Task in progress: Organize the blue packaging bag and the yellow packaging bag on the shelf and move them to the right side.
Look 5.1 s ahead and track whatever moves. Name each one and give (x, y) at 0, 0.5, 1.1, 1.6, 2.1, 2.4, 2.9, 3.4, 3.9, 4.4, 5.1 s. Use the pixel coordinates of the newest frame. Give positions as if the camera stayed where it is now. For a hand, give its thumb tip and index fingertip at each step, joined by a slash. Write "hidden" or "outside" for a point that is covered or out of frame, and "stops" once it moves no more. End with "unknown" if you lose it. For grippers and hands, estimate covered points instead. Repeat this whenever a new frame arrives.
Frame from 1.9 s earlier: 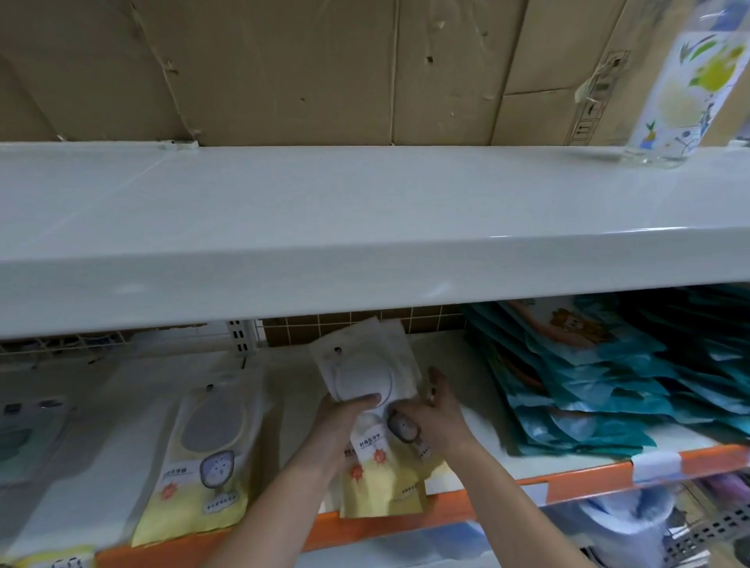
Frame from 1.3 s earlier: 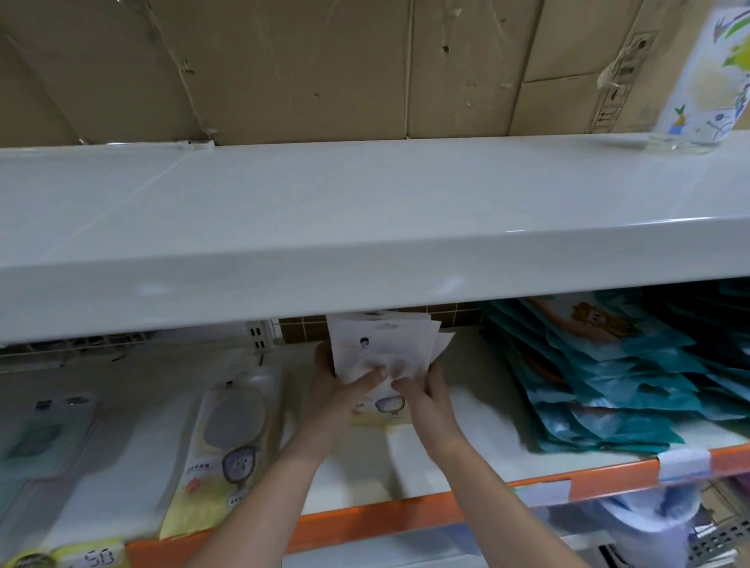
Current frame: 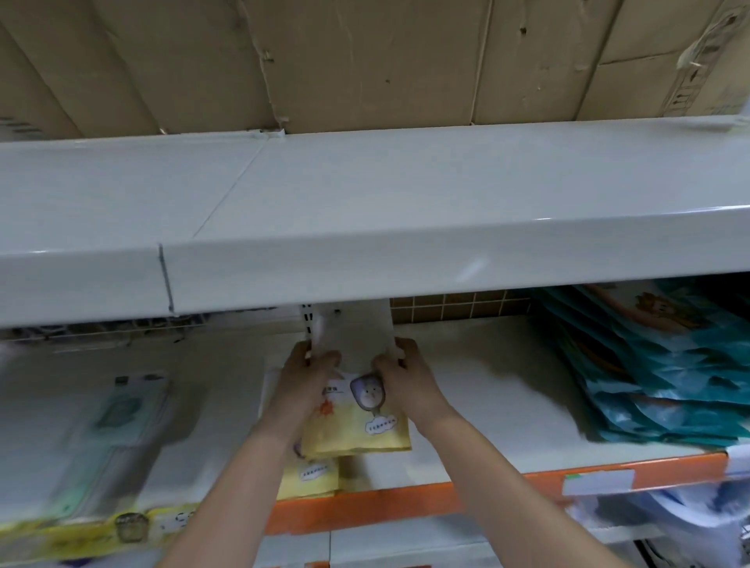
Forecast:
bunch of yellow and clear packaging bags: (354, 377) (300, 421) (299, 422) (299, 412) stops
bunch of teal cartoon bags: (656, 314) (656, 314) (656, 314) (656, 314) (648, 306) (638, 315) (649, 320) (573, 335) (643, 322) (724, 303) (562, 352)
left hand: (337, 356)/(331, 350) (278, 403)/(278, 407) (290, 365)/(266, 352) (484, 344)/(474, 338) (641, 283)/(616, 298) (633, 310)/(626, 317) (628, 316)/(597, 309) (538, 336)/(501, 319) (602, 332)/(576, 307) (673, 294)/(635, 285) (522, 355)/(495, 345)
right hand: (378, 357)/(385, 340) (325, 402)/(331, 396) (388, 393)/(386, 382) (617, 295)/(605, 299) (711, 291)/(707, 294) (684, 306)/(685, 296) (691, 296)/(674, 291) (612, 312)/(614, 286) (669, 298)/(676, 264) outside (559, 355)/(559, 326)

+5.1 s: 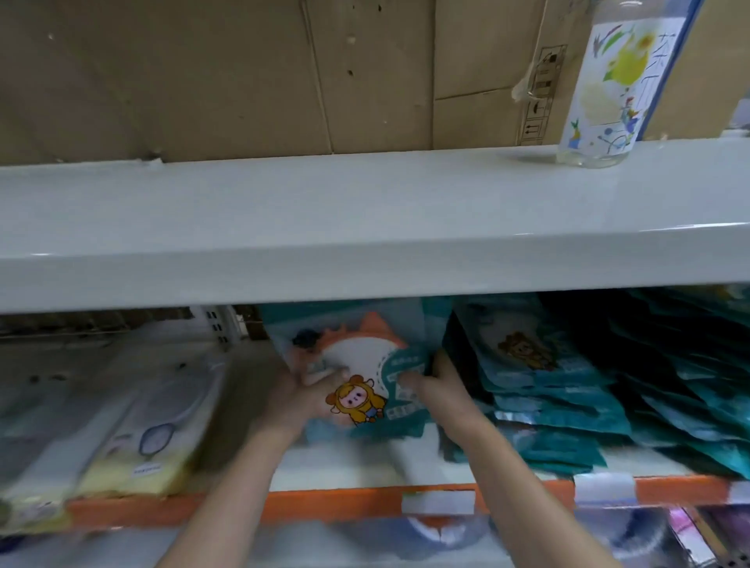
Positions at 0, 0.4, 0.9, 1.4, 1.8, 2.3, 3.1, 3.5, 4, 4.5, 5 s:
bunch of teal cartoon bags: (357, 369) (350, 392) (331, 396) (339, 412) (336, 437) (336, 437) (336, 437) (336, 437) (336, 437) (336, 437) hidden
bunch of teal cartoon bags: (521, 345) (521, 345) (521, 345) (521, 345) (521, 345) (516, 352) (395, 350) (348, 370) (343, 371) (334, 401) (341, 396)
left hand: (352, 371)/(342, 360) (346, 399)/(323, 368) (332, 395)/(304, 391) (355, 378)/(315, 365) (481, 344)/(480, 352) (515, 342)/(483, 350) (386, 345)/(359, 329) (331, 369)/(307, 349) (331, 352)/(299, 355) (320, 390)/(303, 395) (371, 343)/(340, 322)
right hand: (395, 373)/(403, 344) (393, 387)/(406, 346) (368, 393)/(382, 376) (387, 380)/(402, 367) (569, 341)/(568, 338) (543, 347)/(555, 351) (430, 327)/(436, 305) (375, 361)/(393, 336) (370, 353)/(375, 336) (372, 383)/(377, 373) (457, 345)/(464, 337)

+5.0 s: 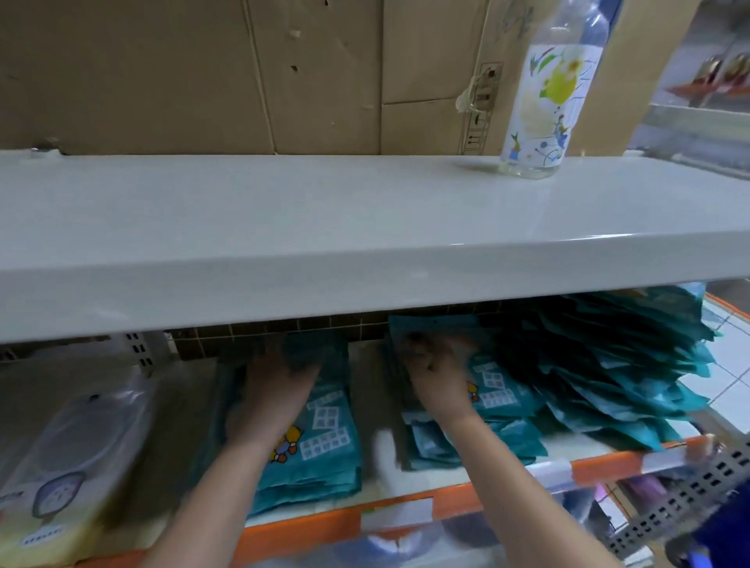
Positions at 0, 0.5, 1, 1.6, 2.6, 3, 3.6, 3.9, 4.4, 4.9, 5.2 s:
bunch of teal cartoon bags: (287, 416) (262, 421) (262, 421) (262, 421) (262, 421) (262, 421) hidden hidden hidden hidden hidden
bunch of teal cartoon bags: (459, 372) (439, 380) (443, 366) (453, 367) (389, 367) (278, 395) (290, 403) (271, 409) stops
bunch of teal cartoon bags: hidden hidden (474, 422) (474, 422) (474, 422) (474, 422) (474, 422) (474, 422) (459, 397) (457, 407) (465, 373)
left hand: (320, 356)/(285, 335) (423, 374)/(414, 381) (434, 352)/(410, 346) (440, 356)/(423, 339) (375, 344)/(331, 325) (262, 382)/(233, 390) (276, 388)/(236, 365) (361, 372)/(347, 353) (420, 386)/(420, 393) (426, 393)/(418, 404) (434, 362)/(415, 353)
right hand: (407, 351)/(413, 343) (461, 371)/(488, 381) (485, 362)/(486, 339) (489, 365)/(491, 339) (433, 343)/(437, 318) (318, 372)/(325, 355) (342, 376)/(341, 359) (440, 368)/(446, 359) (497, 392)/(499, 394) (472, 400)/(482, 391) (484, 364)/(494, 333)

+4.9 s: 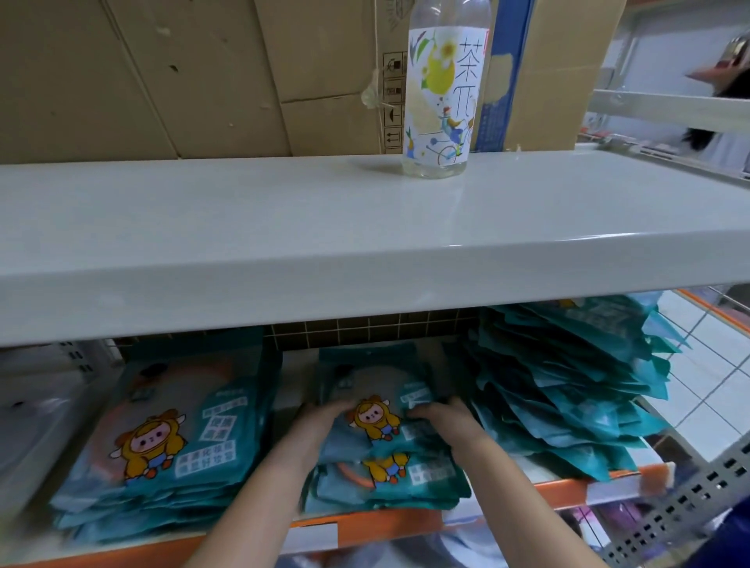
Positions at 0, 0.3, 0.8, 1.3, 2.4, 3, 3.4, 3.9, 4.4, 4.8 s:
bunch of teal cartoon bags: (381, 424) (380, 390) (382, 388) (388, 386) (186, 403) (173, 405) stops
bunch of teal cartoon bags: (586, 310) (586, 310) (586, 310) (586, 310) (586, 310) (586, 310) (586, 310) (586, 306) (592, 312) (491, 345)
left hand: (357, 407)/(351, 419) (357, 375)/(342, 365) (366, 409)/(343, 371) (377, 384)/(344, 367) (148, 400)/(141, 397) (240, 352)/(208, 318) (471, 289)/(451, 279) (529, 272)/(523, 278) (546, 302)/(538, 297) (437, 330)/(422, 321)
right hand: (403, 416)/(422, 406) (409, 379)/(425, 345) (417, 403)/(434, 358) (414, 388)/(437, 360) (227, 384)/(225, 399) (337, 343)/(356, 316) (589, 296)/(583, 295) (629, 305)/(628, 321) (622, 298)/(637, 292) (532, 318)/(542, 289)

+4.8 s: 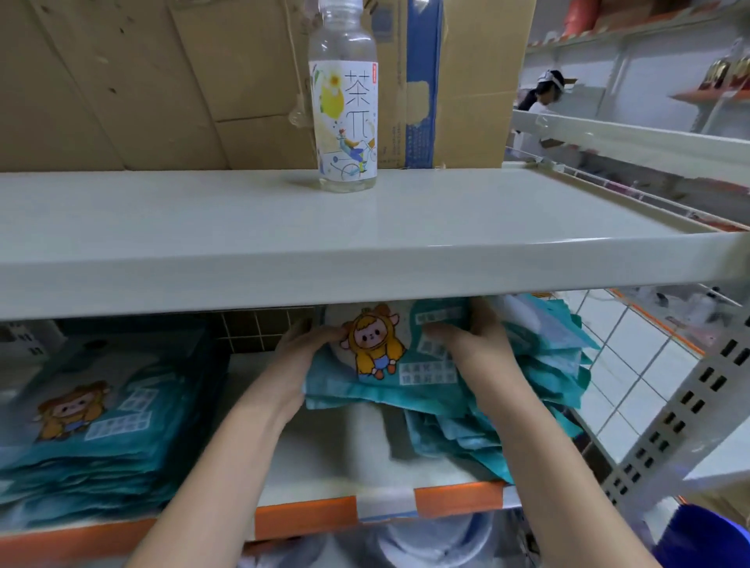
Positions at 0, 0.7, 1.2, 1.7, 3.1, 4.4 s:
bunch of teal cartoon bags: (387, 345) (305, 391) (294, 427) (310, 432) (304, 462) (304, 462)
bunch of teal cartoon bags: (527, 322) (527, 322) (527, 322) (527, 322) (475, 337) (488, 345)
left hand: (350, 332)/(342, 324) (293, 423)/(256, 398) (293, 432)/(274, 426) (317, 406)/(276, 398) (430, 327)/(431, 332) (398, 310)/(407, 310)
right hand: (429, 322)/(437, 295) (337, 417)/(350, 387) (327, 432)/(356, 395) (349, 400)/(360, 374) (511, 326)/(552, 339) (556, 320)/(551, 300)

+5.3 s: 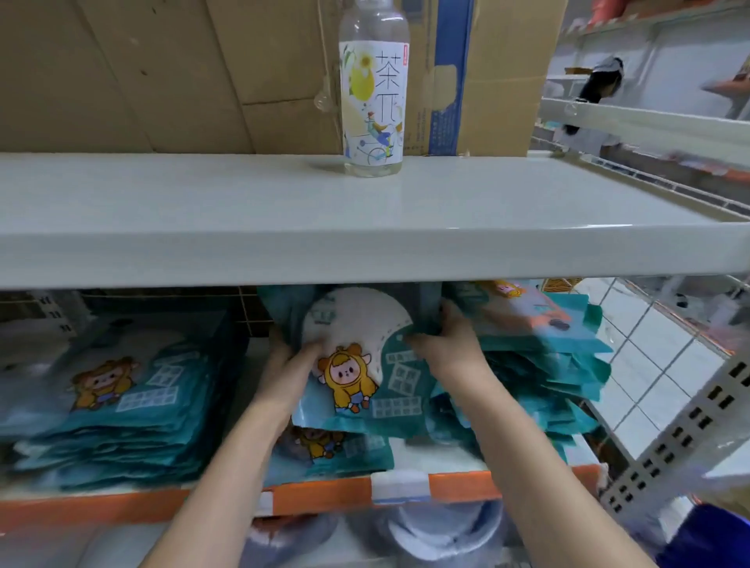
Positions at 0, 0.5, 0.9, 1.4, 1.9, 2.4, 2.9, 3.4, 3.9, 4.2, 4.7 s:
bunch of teal cartoon bags: (357, 357) (318, 382) (318, 388) (320, 407) (336, 408) stops
teal cartoon bag with orange ring: (521, 310) (521, 310) (521, 310) (521, 310) (521, 310) (523, 311) (521, 307) (475, 336) (432, 383) (415, 323) (448, 330)
teal cartoon bag: hidden hidden hidden hidden hidden hidden hidden hidden (554, 309) (529, 317) (543, 320)
left hand: (332, 339)/(305, 323) (312, 399)/(274, 366) (310, 392)/(279, 379) (308, 399)/(267, 382) (435, 305)/(425, 305) (463, 326)/(465, 315) (478, 333)/(485, 342) (424, 287)/(405, 274) (426, 338)/(419, 329) (378, 304)/(386, 308) (409, 317)/(411, 314)
right hand: (408, 334)/(417, 302) (366, 393)/(379, 353) (357, 389)/(371, 370) (357, 401)/(374, 376) (549, 307)/(565, 312) (576, 337)/(602, 304) (526, 311)/(550, 327) (563, 329)/(548, 315) (542, 312)/(522, 298) (546, 327)/(570, 360) (568, 319)/(572, 313)

